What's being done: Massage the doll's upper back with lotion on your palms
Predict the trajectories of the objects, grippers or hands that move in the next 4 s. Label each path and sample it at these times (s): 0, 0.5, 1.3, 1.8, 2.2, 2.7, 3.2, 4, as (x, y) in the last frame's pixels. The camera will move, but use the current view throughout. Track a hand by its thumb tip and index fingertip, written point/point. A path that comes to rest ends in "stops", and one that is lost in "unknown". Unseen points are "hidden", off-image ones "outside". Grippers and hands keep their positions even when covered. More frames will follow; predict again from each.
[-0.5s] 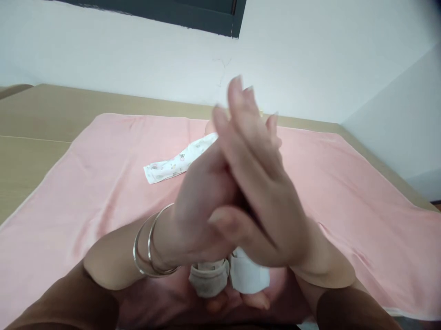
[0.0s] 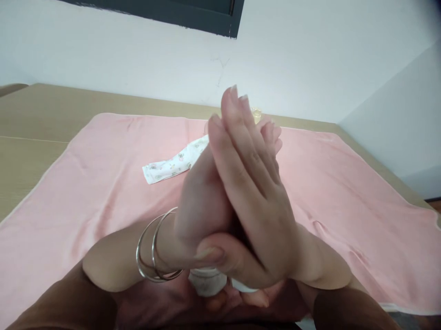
right hand: (197, 221)/(188, 130) (223, 147)/(216, 107) (218, 151)/(221, 139) (215, 153)/(218, 140) (215, 149)/(220, 137) (214, 149)/(222, 137) (213, 152)/(218, 136) (212, 152)/(217, 136)

